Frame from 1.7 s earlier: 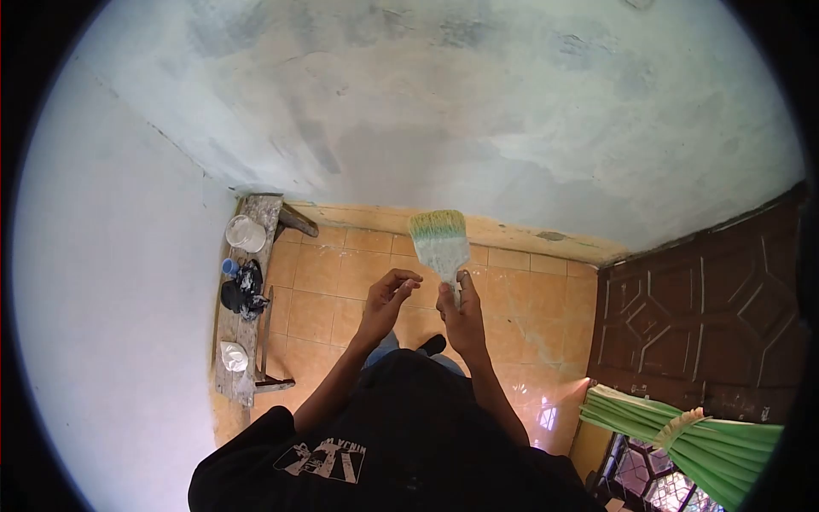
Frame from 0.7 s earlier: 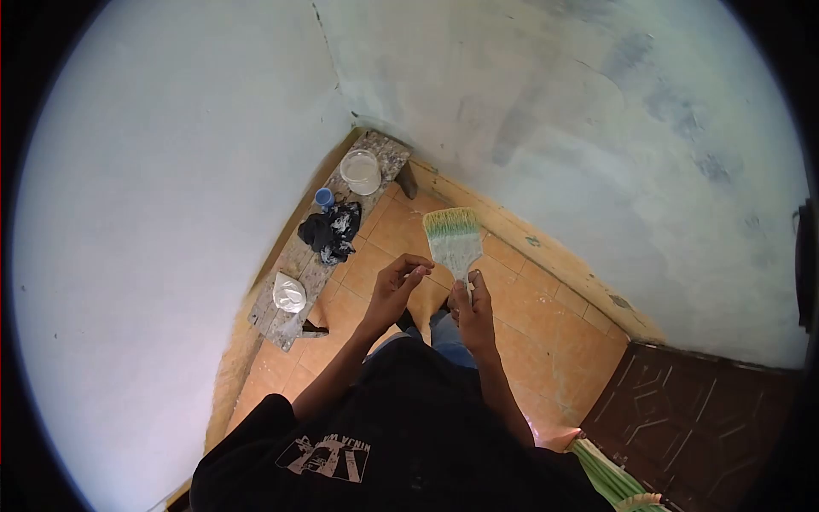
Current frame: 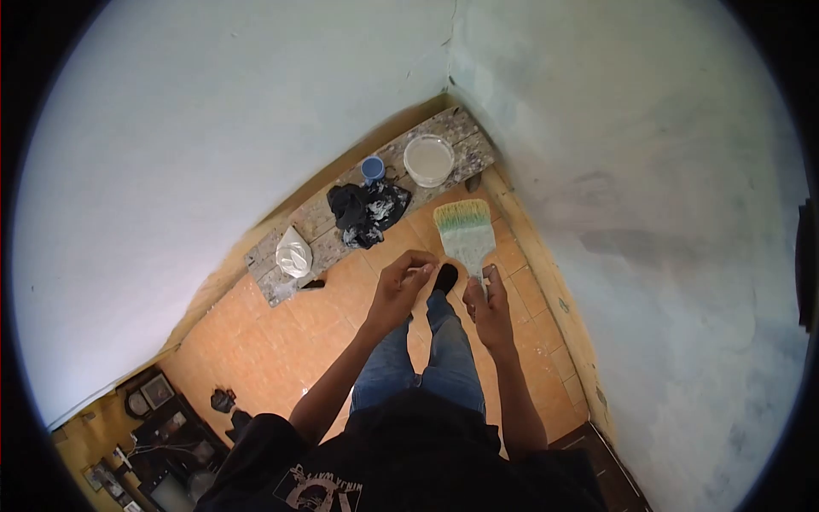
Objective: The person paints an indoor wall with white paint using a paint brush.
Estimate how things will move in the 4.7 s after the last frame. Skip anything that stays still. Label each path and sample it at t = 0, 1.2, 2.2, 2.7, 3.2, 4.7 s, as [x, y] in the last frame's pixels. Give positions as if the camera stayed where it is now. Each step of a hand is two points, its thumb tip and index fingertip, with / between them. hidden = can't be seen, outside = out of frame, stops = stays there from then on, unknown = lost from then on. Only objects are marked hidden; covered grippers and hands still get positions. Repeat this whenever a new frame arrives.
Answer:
wide paint brush with white handle and green-yellow bristles: [467, 239] [420, 173] [341, 206] [342, 207] [350, 209] [363, 204]
left hand: [430, 267]/[434, 262] [388, 190]/[391, 189] [353, 222]/[346, 220] [354, 220]/[349, 223] [357, 225]/[351, 227] [354, 234]/[347, 228]
right hand: [470, 277]/[472, 282] [424, 192]/[424, 196] [356, 211]/[367, 218] [357, 213]/[375, 225] [366, 216]/[383, 223] [369, 222]/[377, 230]

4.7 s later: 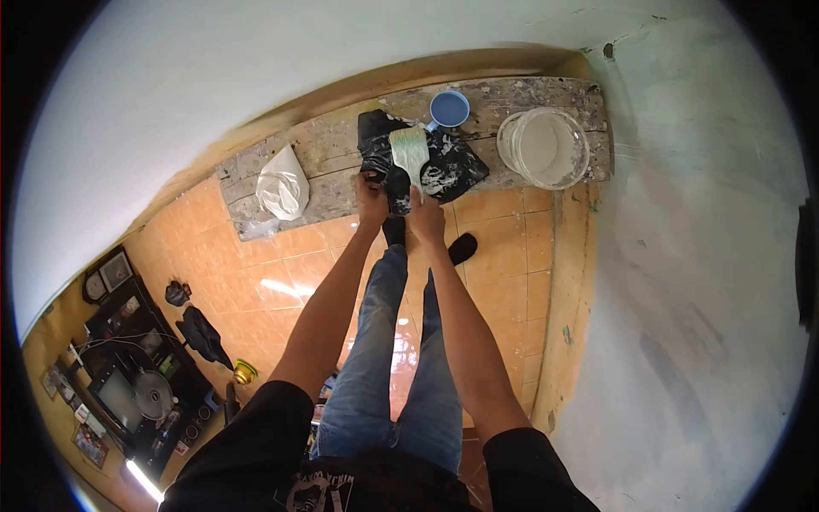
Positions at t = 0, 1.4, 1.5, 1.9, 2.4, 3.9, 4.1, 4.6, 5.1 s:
wide paint brush with white handle and green-yellow bristles: [411, 154] [562, 146] [556, 145] [549, 146] [548, 145] [573, 179] [578, 189] [644, 376] outside
left hand: [381, 186]/[373, 174] [507, 158]/[500, 146] [511, 158]/[505, 146] [504, 178]/[499, 168] [499, 182]/[494, 173] [479, 189]/[475, 184] [474, 199]/[470, 193] [475, 365]/[475, 350] [522, 452]/[528, 435]
right hand: [412, 188]/[416, 197] [572, 164]/[582, 152] [566, 158]/[575, 146] [554, 153]/[565, 141] [552, 154]/[562, 142] [581, 208]/[589, 216] [579, 232]/[570, 240] [601, 424]/[578, 417] outside

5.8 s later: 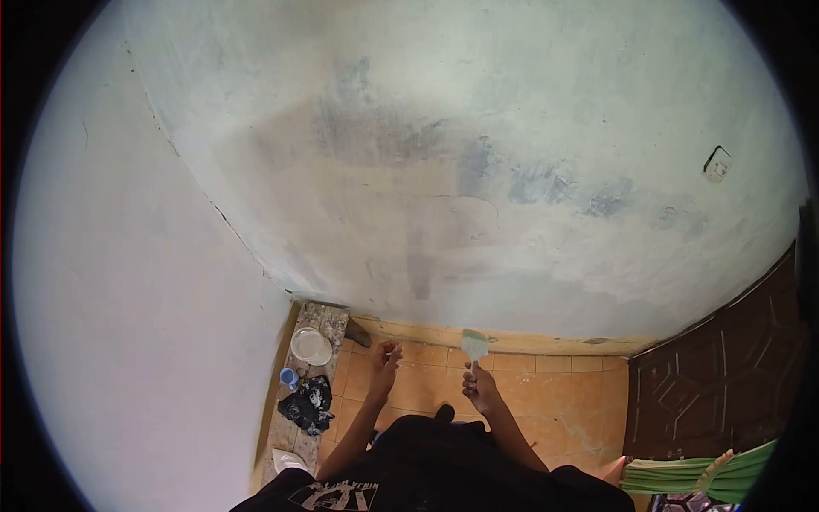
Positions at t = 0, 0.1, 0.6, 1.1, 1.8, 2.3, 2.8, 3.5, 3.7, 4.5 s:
wide paint brush with white handle and green-yellow bristles: [475, 348] [479, 336] [463, 299] [453, 269] [458, 268] [442, 314] [452, 274] [452, 273] [445, 298] [440, 307]
left hand: [398, 349]/[398, 346] [405, 344]/[404, 342] [408, 335]/[407, 333] [394, 295]/[394, 294] [417, 318]/[416, 318] [419, 371]/[419, 370] stops
right hand: [474, 362]/[467, 366] [477, 352]/[471, 357] [461, 306]/[459, 313] [451, 287]/[446, 298] [457, 285]/[450, 296] [443, 322]/[438, 330] [450, 293]/[445, 305] [447, 294]/[441, 304] [446, 312]/[441, 322] [441, 319]/[435, 328]

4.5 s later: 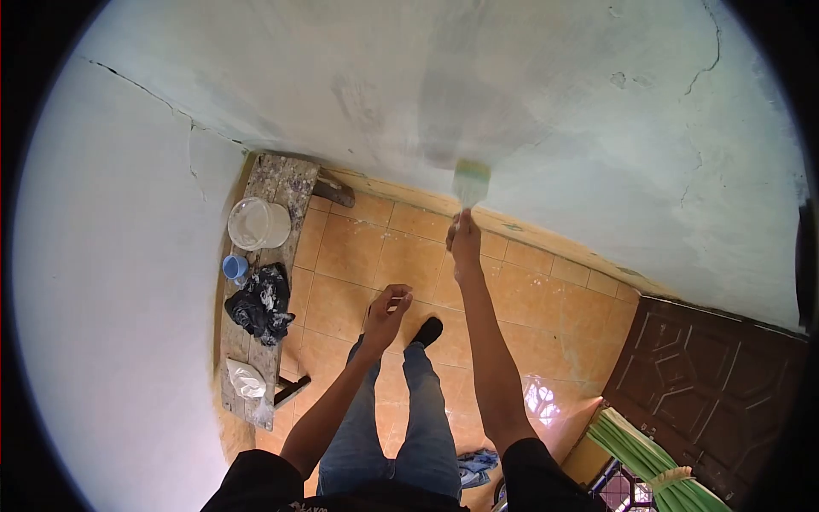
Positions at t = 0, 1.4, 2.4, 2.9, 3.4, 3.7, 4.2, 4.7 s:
wide paint brush with white handle and green-yellow bristles: [470, 187] [496, 164] [457, 194] [299, 202] [234, 220] [239, 220] [249, 224] [250, 223]
left hand: [408, 296]/[409, 293] [418, 303]/[418, 300] [402, 304]/[402, 298] [301, 304]/[306, 299] [246, 266]/[242, 261] [224, 244]/[218, 242] [235, 245]/[227, 243] [235, 245]/[227, 241]
right hand: [467, 209]/[454, 222] [489, 195]/[475, 209] [457, 224]/[444, 242] [310, 233]/[317, 246] [240, 220]/[250, 208] [243, 219]/[246, 207] [252, 218]/[256, 215] [252, 219]/[256, 214]

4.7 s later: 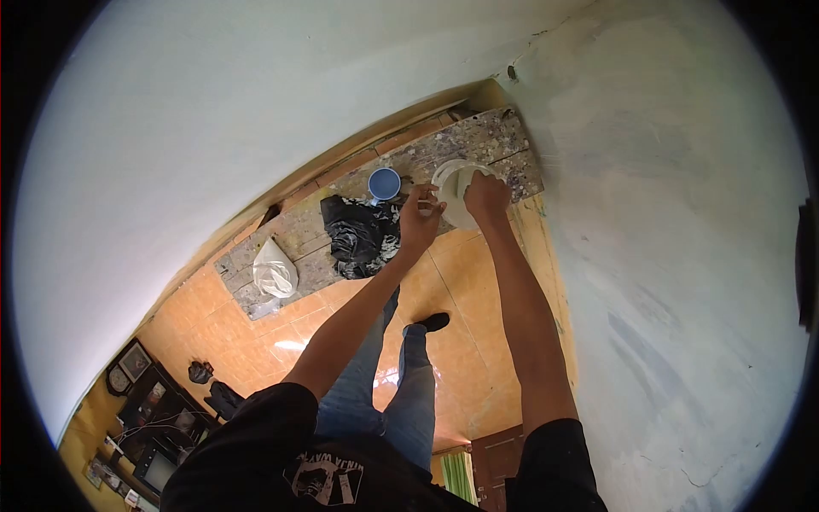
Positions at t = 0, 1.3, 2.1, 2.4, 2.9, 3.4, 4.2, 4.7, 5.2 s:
wide paint brush with white handle and green-yellow bristles: [463, 184] [465, 184] [458, 184] [458, 182] [467, 183] [468, 189] [464, 195] [472, 202] [480, 212]
right hand: [473, 188]/[478, 184] [472, 187]/[475, 184] [467, 179]/[468, 181] [466, 178]/[466, 179] [474, 187]/[474, 189] [476, 188]/[475, 188] [476, 207]/[484, 199] [478, 215]/[490, 214] [488, 232]/[495, 236]

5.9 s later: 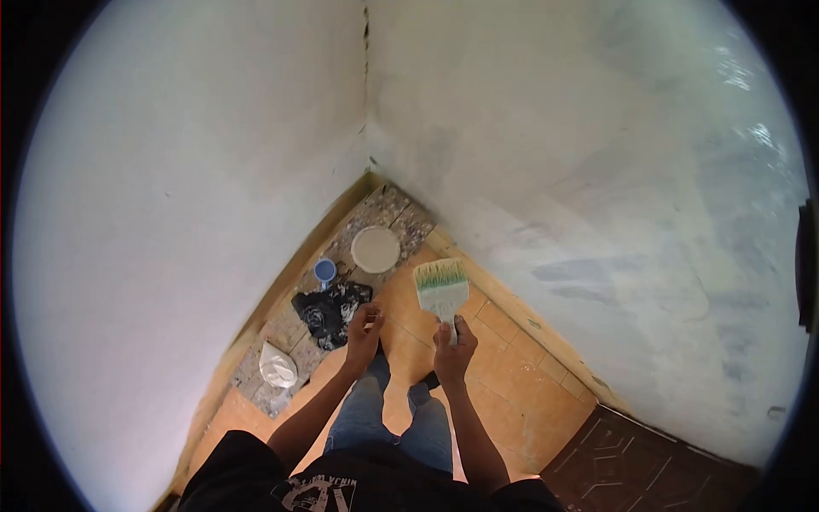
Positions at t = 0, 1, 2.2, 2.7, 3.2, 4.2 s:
wide paint brush with white handle and green-yellow bristles: [443, 293] [637, 449] [677, 437] [675, 444] [670, 445] [663, 412]
left hand: [381, 315]/[380, 309] [591, 428]/[588, 419] [662, 429]/[662, 423] [665, 449]/[665, 444] [671, 436]/[671, 432] [682, 430]/[680, 425]
right hand: [442, 319]/[437, 325] [617, 473]/[607, 469] [664, 457]/[656, 460] [663, 461]/[659, 463] [660, 458]/[654, 457] [659, 418]/[653, 422]

